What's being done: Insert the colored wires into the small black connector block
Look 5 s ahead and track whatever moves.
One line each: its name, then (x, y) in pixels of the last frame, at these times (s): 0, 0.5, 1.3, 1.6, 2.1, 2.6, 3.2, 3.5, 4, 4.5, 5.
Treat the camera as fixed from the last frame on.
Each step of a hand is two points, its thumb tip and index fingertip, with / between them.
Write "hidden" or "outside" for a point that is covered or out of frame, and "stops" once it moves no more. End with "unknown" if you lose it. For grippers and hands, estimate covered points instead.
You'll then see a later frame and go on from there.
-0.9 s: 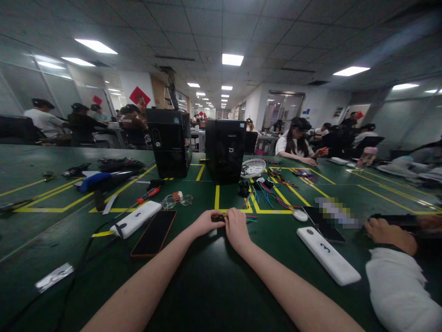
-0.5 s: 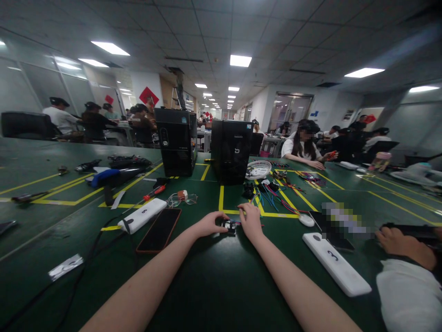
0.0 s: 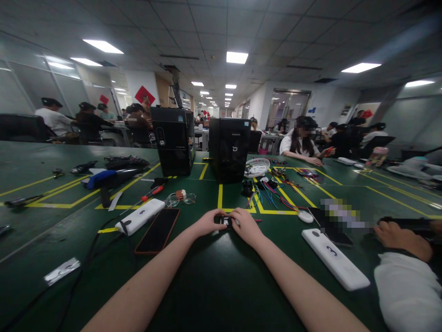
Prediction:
small black connector block with colored wires: (227, 222) (230, 221) (227, 221) (226, 221) (230, 223) (228, 224) (227, 223) (231, 220) (281, 224) (287, 227) (286, 228)
right hand: (233, 220)/(229, 218) (235, 217)/(235, 219) (228, 219)/(227, 218) (233, 210)/(230, 210) (236, 213)/(230, 206) (242, 223)/(238, 223) (243, 218)/(241, 214) (229, 223)/(235, 216) (279, 226)/(288, 229) (297, 224)/(292, 217) (293, 225)/(287, 218)

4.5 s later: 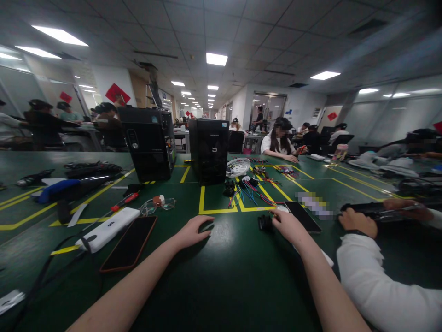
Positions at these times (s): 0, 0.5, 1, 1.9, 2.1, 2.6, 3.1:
right hand: (274, 218)/(269, 212) (270, 219)/(265, 213) (269, 220)/(264, 214) (265, 219)/(261, 217) (271, 215)/(269, 219) (279, 218)/(273, 214) (276, 220)/(271, 218)

